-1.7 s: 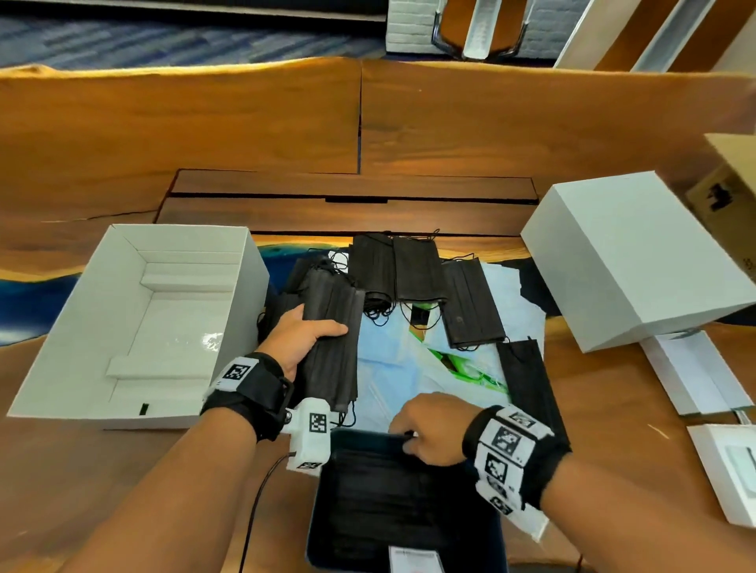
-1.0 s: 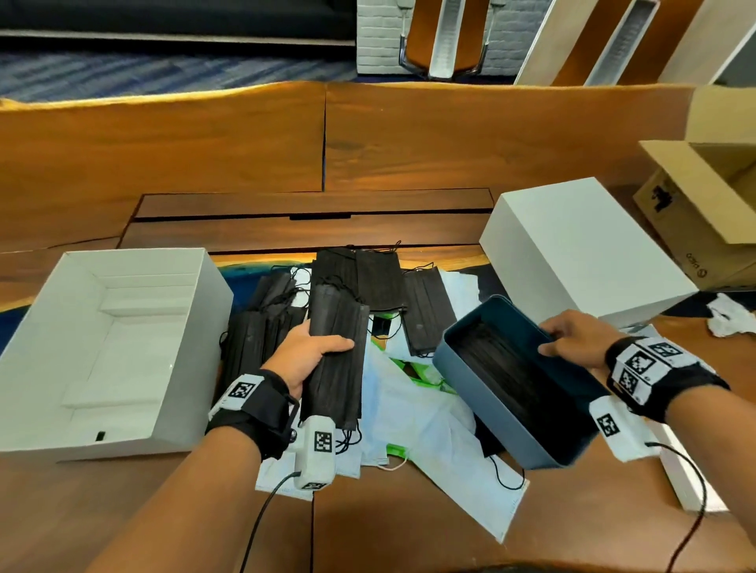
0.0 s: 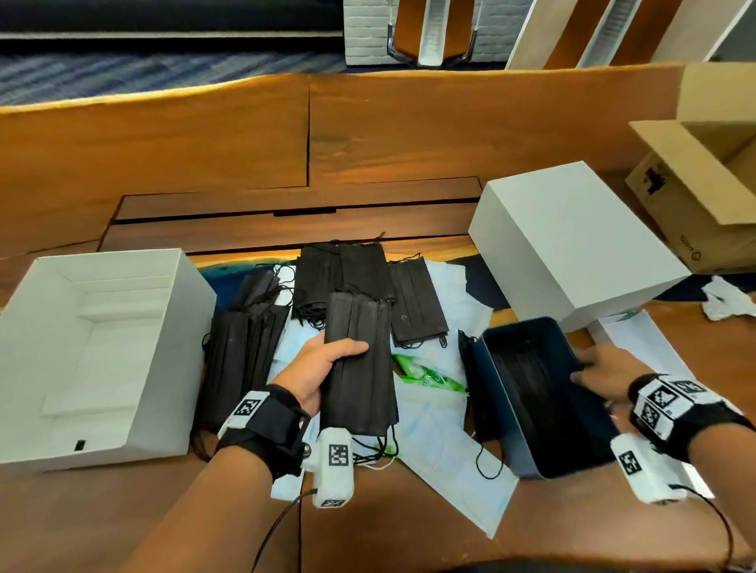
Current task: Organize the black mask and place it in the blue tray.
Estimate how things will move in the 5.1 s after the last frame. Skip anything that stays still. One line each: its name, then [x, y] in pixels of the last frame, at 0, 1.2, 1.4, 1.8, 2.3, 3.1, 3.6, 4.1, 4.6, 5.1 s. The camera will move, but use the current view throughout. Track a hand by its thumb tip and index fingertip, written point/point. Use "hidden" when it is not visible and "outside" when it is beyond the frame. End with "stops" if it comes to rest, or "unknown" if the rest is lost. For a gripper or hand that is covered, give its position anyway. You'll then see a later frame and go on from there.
blue tray: [543, 396] [582, 389] [582, 389] [582, 389] [582, 389] [582, 389] [582, 389] [582, 389] [582, 389] [556, 388]
stack of black masks: [358, 363] [527, 337] [587, 333] [603, 380] [571, 360] [628, 356] [616, 366] [595, 364] stops
crumpled black mask: [477, 390] [477, 390] [477, 390] [477, 390] [477, 390] [477, 390] [477, 390] [489, 386] [471, 379] [457, 377]
left hand: [365, 346]/[368, 337] [468, 315]/[470, 318] [484, 333]/[495, 326] [516, 374]/[510, 377] [483, 340]/[489, 343] [534, 341]/[502, 331] [500, 365]/[497, 354] [477, 381]/[466, 373] [453, 368]/[452, 367] [443, 361]/[440, 365]
right hand: [575, 377]/[574, 382] [457, 346]/[446, 323] [514, 350]/[499, 328] [558, 382]/[546, 376] [525, 393]/[524, 378] [546, 343]/[545, 354] [552, 366]/[571, 367] [536, 374]/[540, 384] [534, 349]/[534, 360] [520, 390]/[528, 397]

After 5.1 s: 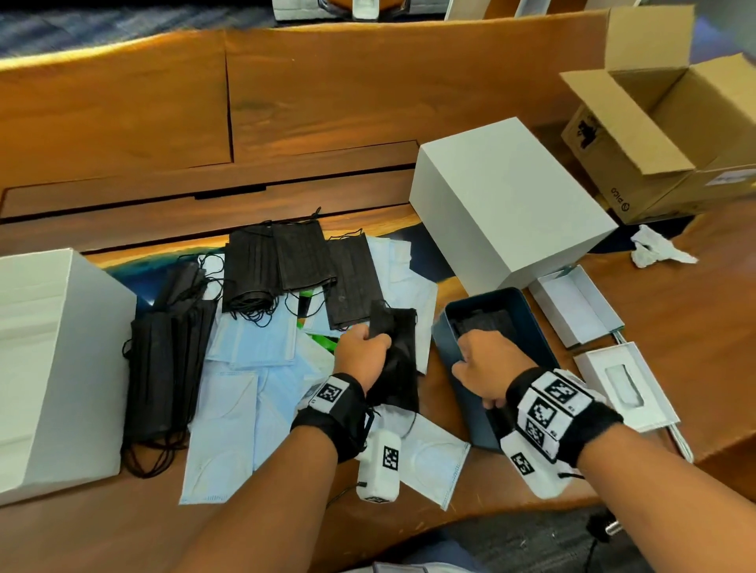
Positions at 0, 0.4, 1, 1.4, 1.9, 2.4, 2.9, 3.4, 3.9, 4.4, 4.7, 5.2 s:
crumpled black mask: [395, 357] [413, 320] [498, 360] [494, 360] [488, 362] [482, 360] hidden hidden hidden hidden hidden hidden
flat black mask: [352, 279] [352, 279] [352, 279] [352, 279] [352, 279] [352, 279] [352, 279] [348, 284] [365, 226] hidden hidden hidden
thin stack of black masks: [304, 254] [304, 254] [304, 254] [304, 254] [304, 254] [304, 254] [304, 254] [304, 254] [304, 254] [308, 259] [306, 254] [308, 226]
thick stack of black masks: [250, 271] [250, 271] [250, 271] [250, 271] [250, 271] [250, 271] [250, 271] [249, 252] [255, 260] [259, 272] [259, 268] [250, 264]
left hand: [385, 339]/[381, 345] [407, 303]/[412, 295] [468, 316]/[444, 349] [470, 327]/[458, 336] [468, 353]/[452, 326] [464, 358]/[459, 343] [368, 312]/[362, 301] [275, 277]/[267, 262] [261, 304]/[261, 256] [253, 261]/[218, 258] [254, 258]/[236, 256] [231, 252]/[229, 257]
right hand: [460, 360]/[468, 366] [452, 300]/[450, 339] [515, 347]/[505, 360] [504, 355]/[502, 360] [489, 352]/[501, 342] [496, 362]/[492, 371] [396, 280]/[404, 282] [351, 280]/[376, 267] [365, 216]/[362, 213] [299, 259]/[322, 260] [307, 248]/[309, 247] [310, 225]/[301, 216]

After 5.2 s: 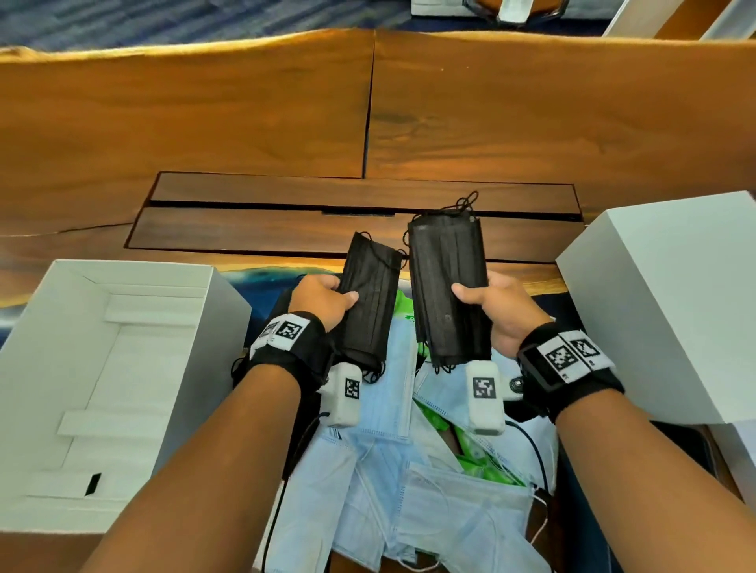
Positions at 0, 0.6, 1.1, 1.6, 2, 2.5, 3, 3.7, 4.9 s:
thin stack of black masks: [450, 287] [417, 369] [431, 362] [430, 379] [427, 383] [423, 402] [451, 420] [458, 409] [471, 353]
thick stack of black masks: [367, 302] [378, 369] hidden hidden hidden hidden hidden hidden [418, 392]
left hand: [356, 292]/[351, 295] [370, 363]/[364, 369] [368, 300]/[401, 325] [394, 338]/[410, 337] [395, 331]/[422, 349] [426, 368]/[444, 379] [438, 373]/[460, 395] [444, 373]/[447, 369] [363, 316]/[376, 320]
right hand: [454, 288]/[446, 274] [419, 368]/[426, 352] [449, 359]/[423, 350] [435, 355]/[426, 347] [421, 357]/[406, 356] [439, 367]/[415, 359] [453, 381]/[433, 364] [442, 419]/[441, 390] [500, 357]/[501, 330]

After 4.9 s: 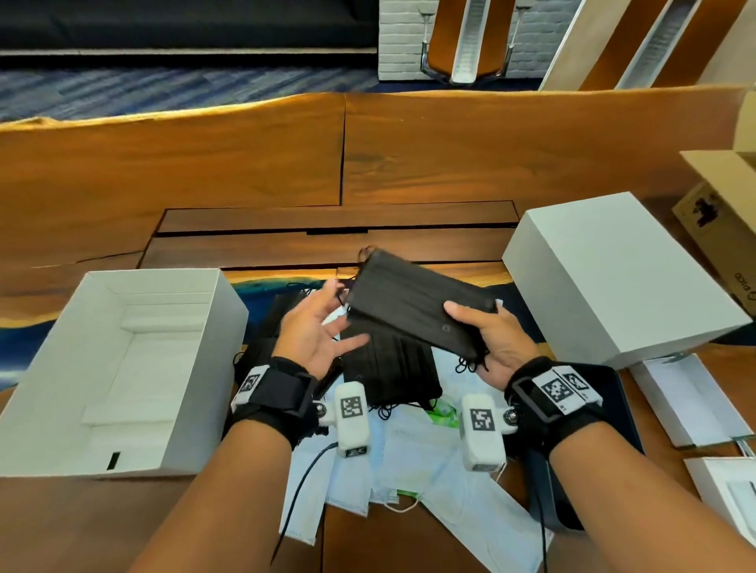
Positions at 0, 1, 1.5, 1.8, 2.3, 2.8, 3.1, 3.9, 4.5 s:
thin stack of black masks: [421, 304] [473, 360] [598, 436] [589, 441] [580, 420] [580, 420] [580, 420] [580, 420] hidden
thick stack of black masks: [392, 360] [392, 360] [392, 360] [392, 360] [392, 360] [386, 357] [384, 354] [397, 347] [419, 356]
left hand: [340, 285]/[350, 291] [456, 326]/[461, 329] [556, 409]/[549, 392] [561, 441]/[549, 419] [528, 385]/[522, 375] [368, 374]/[351, 358] [363, 369]/[349, 349] [377, 360]/[370, 336] [402, 315]/[421, 338]
right hand: [443, 307]/[447, 294] [479, 350]/[485, 337] [598, 424]/[603, 398] [619, 431]/[598, 417] [564, 368]/[565, 369] [401, 361]/[428, 345] [389, 351]/[424, 342] [387, 348]/[390, 337] [417, 351]/[417, 342]

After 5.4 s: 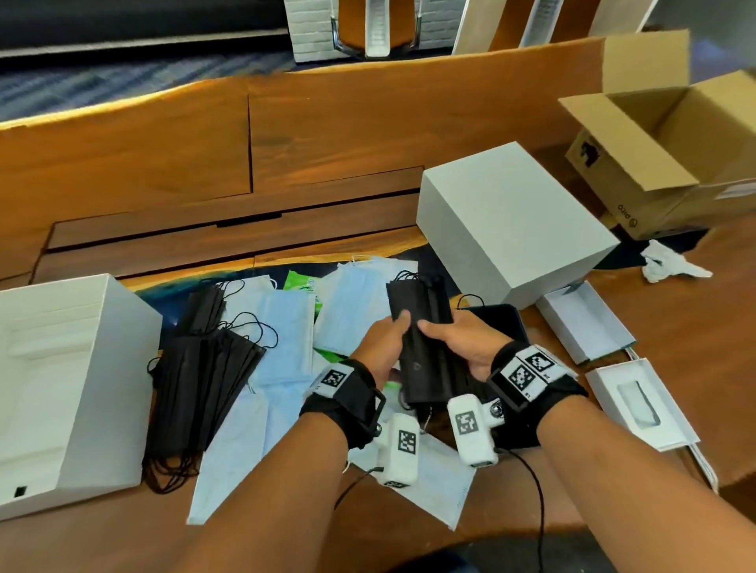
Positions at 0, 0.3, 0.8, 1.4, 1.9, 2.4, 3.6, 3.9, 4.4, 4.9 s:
thick stack of black masks: [428, 340] [487, 371] [488, 377] [491, 374] stops
fanned bunch of black masks: [224, 378] [224, 378] [224, 378] [224, 378] [224, 378] [218, 360] [238, 398] [255, 377] [256, 378] [259, 350]
narrow bunch of black masks: [177, 396] [177, 396] [177, 396] [177, 396] [180, 373] [176, 371] [189, 394] [192, 394] [194, 396] [201, 379]
left hand: [405, 311]/[422, 324] [453, 354]/[445, 357] [467, 376]/[457, 351] [380, 335]/[358, 300] [226, 389]/[170, 367] [222, 398]/[190, 381] [218, 410]/[199, 395] [221, 412]/[205, 412] [214, 422]/[204, 414] [184, 376]/[187, 376]
right hand: [416, 324]/[412, 321] [488, 350]/[485, 347] [491, 344]/[493, 331] [387, 316]/[393, 320] [245, 384]/[252, 371] [200, 376]/[207, 375] [229, 400]/[233, 381] [250, 372]/[255, 354] [254, 370]/[258, 352] [251, 327]/[256, 326]

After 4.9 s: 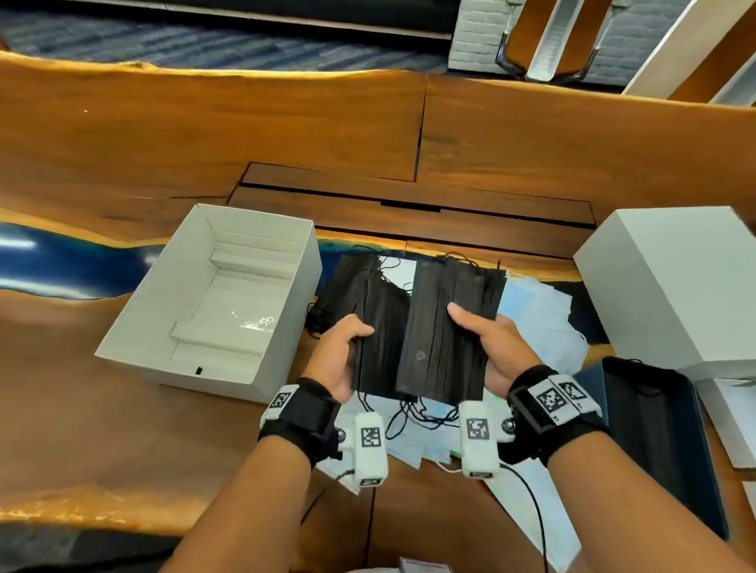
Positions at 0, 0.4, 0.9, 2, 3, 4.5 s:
fanned bunch of black masks: [449, 331] [454, 350] [475, 367] [619, 437] [648, 422] [648, 422]
small bunch of black masks: [345, 287] [345, 287] [345, 287] [345, 287] [345, 287] [344, 247]
left hand: [374, 329]/[378, 330] [429, 340]/[439, 334] [477, 323]/[481, 336] [625, 418]/[612, 401] [458, 329]/[449, 315] [331, 271]/[333, 260]
right hand: [447, 308]/[440, 308] [455, 319]/[455, 320] [475, 346]/[488, 341] [673, 430]/[684, 416] [465, 324]/[474, 326] [372, 279]/[370, 275]

